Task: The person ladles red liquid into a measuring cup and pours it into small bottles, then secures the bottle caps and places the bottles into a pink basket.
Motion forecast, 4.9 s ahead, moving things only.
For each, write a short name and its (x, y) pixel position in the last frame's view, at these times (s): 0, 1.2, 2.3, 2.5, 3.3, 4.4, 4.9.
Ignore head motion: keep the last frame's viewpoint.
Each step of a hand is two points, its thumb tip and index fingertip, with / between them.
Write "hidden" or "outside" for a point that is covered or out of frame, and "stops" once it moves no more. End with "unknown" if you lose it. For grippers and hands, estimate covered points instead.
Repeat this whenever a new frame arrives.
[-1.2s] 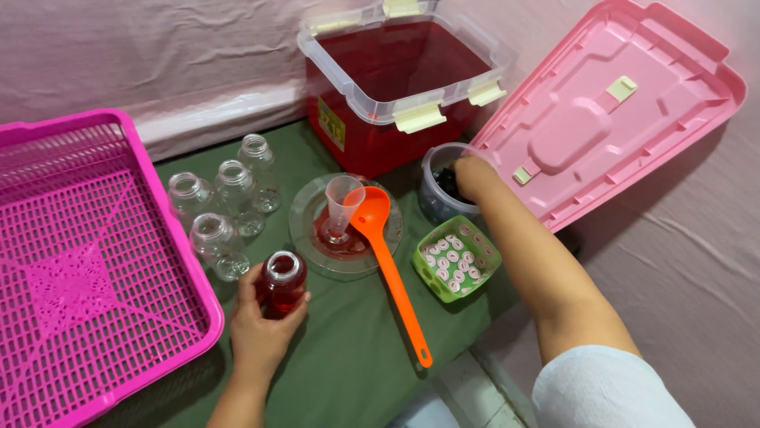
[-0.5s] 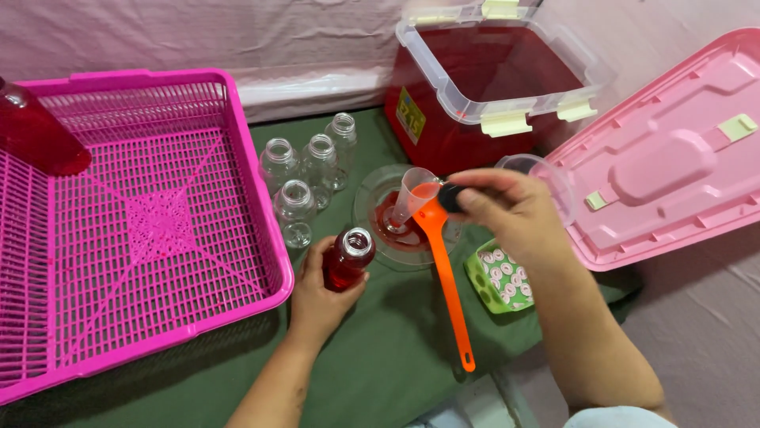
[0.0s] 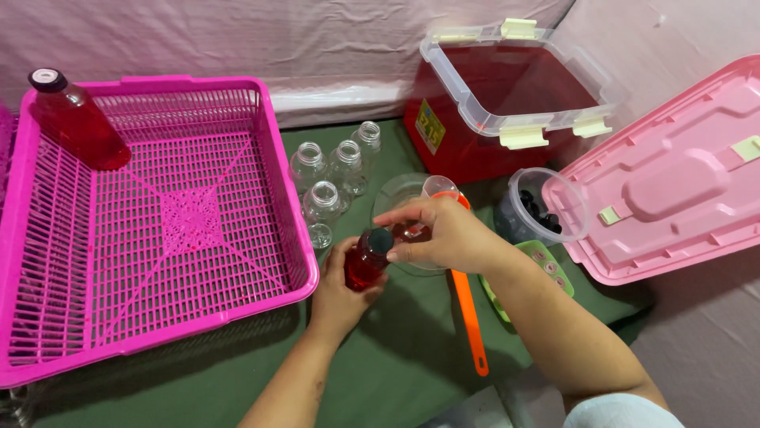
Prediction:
round pink and white sticker: hidden hidden hidden hidden hidden (427, 230) (375, 226)
right hand: (390, 257)/(379, 221) (380, 262)/(378, 234) (516, 202)/(535, 158) (549, 250)/(548, 229) (511, 244)/(514, 239) (432, 225)/(432, 231) (381, 222)/(385, 232)

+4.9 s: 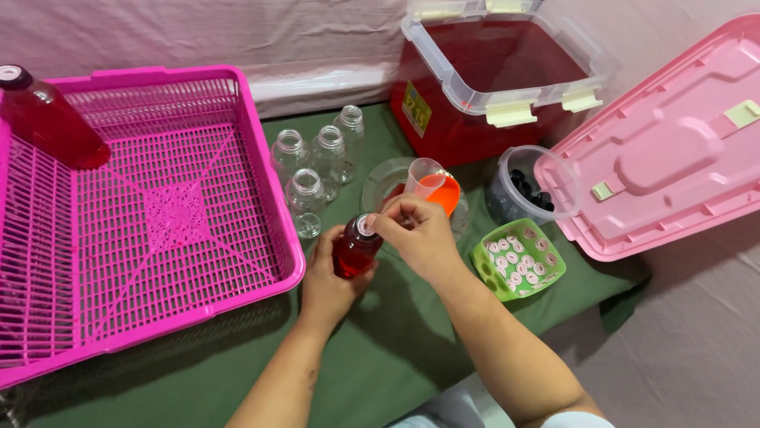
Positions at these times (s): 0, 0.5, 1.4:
right hand: (373, 220)/(378, 230) (366, 225)/(374, 229) (361, 233)/(370, 229)

